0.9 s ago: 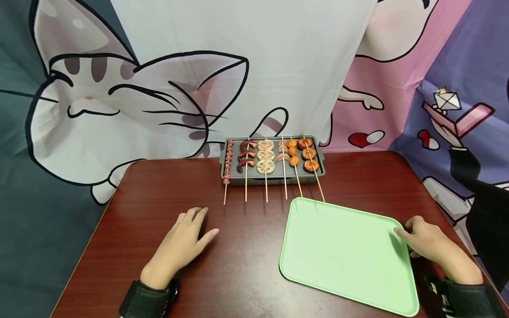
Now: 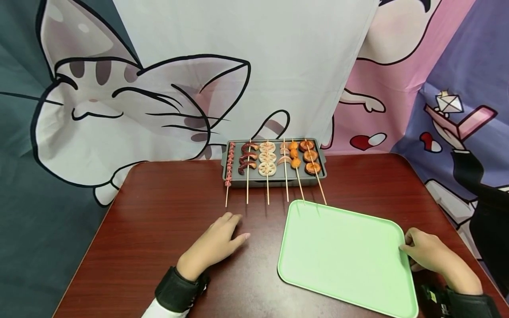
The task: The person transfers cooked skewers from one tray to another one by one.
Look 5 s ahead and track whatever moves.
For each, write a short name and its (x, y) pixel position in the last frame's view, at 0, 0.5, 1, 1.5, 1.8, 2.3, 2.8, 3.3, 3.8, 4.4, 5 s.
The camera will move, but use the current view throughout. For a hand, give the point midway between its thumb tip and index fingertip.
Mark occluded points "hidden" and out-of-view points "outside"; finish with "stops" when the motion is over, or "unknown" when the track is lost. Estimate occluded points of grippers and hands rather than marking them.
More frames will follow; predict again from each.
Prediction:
light green plastic tray: (347, 257) (340, 255) (329, 252) (320, 252) (316, 251) (305, 246) (293, 242) (288, 240) (283, 237) (281, 233) (281, 233)
left hand: (239, 226) (257, 228) (262, 222) (260, 228) (254, 229) (243, 226) (233, 226) (229, 226) (224, 225) (222, 219) (222, 219)
right hand: (397, 247) (388, 244) (376, 238) (368, 238) (363, 238) (350, 232) (337, 226) (331, 222) (326, 217) (323, 212) (325, 210)

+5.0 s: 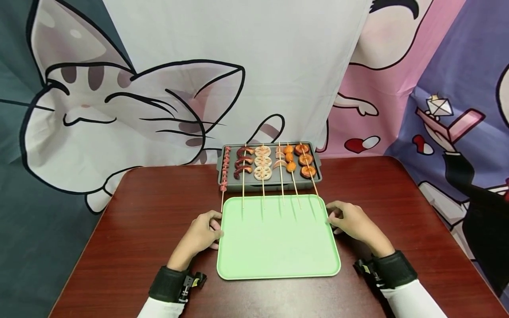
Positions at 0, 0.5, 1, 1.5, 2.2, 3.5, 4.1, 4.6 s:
brown mushroom skewer: (307, 163) (307, 163) (307, 163) (307, 163) (307, 163) (319, 170) (322, 186) (324, 199)
right hand: (321, 213) (317, 207) (315, 194) (308, 193) (308, 196) (317, 214) (320, 232) (323, 247)

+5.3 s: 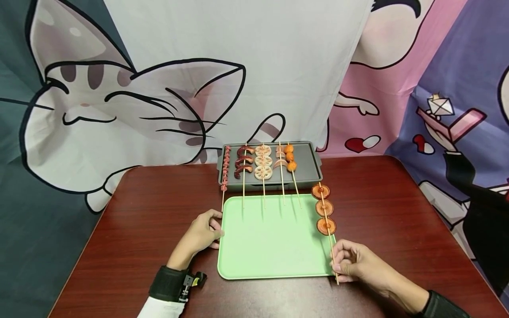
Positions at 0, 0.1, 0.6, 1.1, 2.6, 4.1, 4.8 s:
brown mushroom skewer: (325, 213) (325, 215) (325, 221) (324, 224) (322, 228) stops
right hand: (326, 265) (327, 267) (330, 271) (328, 272) (330, 257) (296, 196) (290, 195)

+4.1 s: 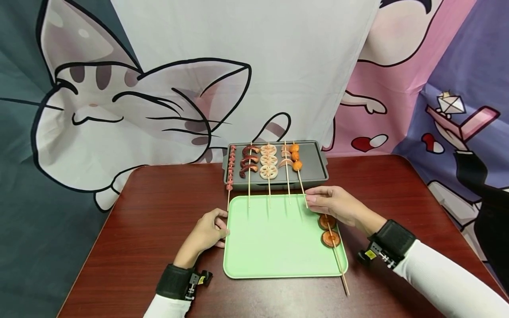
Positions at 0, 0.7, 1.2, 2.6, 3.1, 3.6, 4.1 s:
orange ball skewer: (297, 163) (297, 162) (297, 162) (310, 167) (312, 174) (312, 189) (314, 201)
right hand: (301, 196) (296, 195) (297, 197) (310, 212) (315, 224) (316, 241) (320, 256)

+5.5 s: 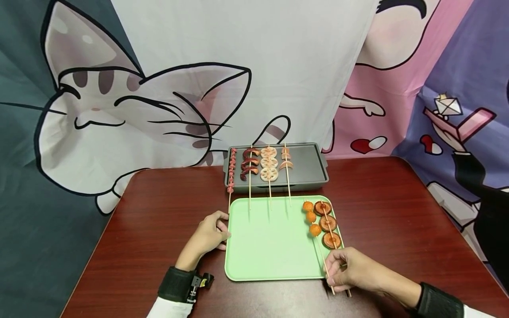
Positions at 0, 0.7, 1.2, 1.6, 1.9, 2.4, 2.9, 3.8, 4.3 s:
right hand: (321, 280) (321, 280) (320, 281) (319, 265) (314, 242) (302, 205) (292, 189) (280, 194) (283, 195)

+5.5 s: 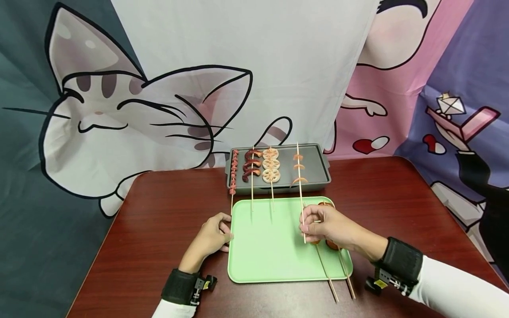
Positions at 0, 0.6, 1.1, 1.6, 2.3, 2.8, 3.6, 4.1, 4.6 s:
pale pink shrimp skewer: (300, 176) (304, 190) (303, 209) (301, 224) (298, 230) stops
right hand: (295, 228) (303, 243) (305, 265) (305, 279) (304, 281) (304, 282) (305, 278) (306, 244) (324, 211)

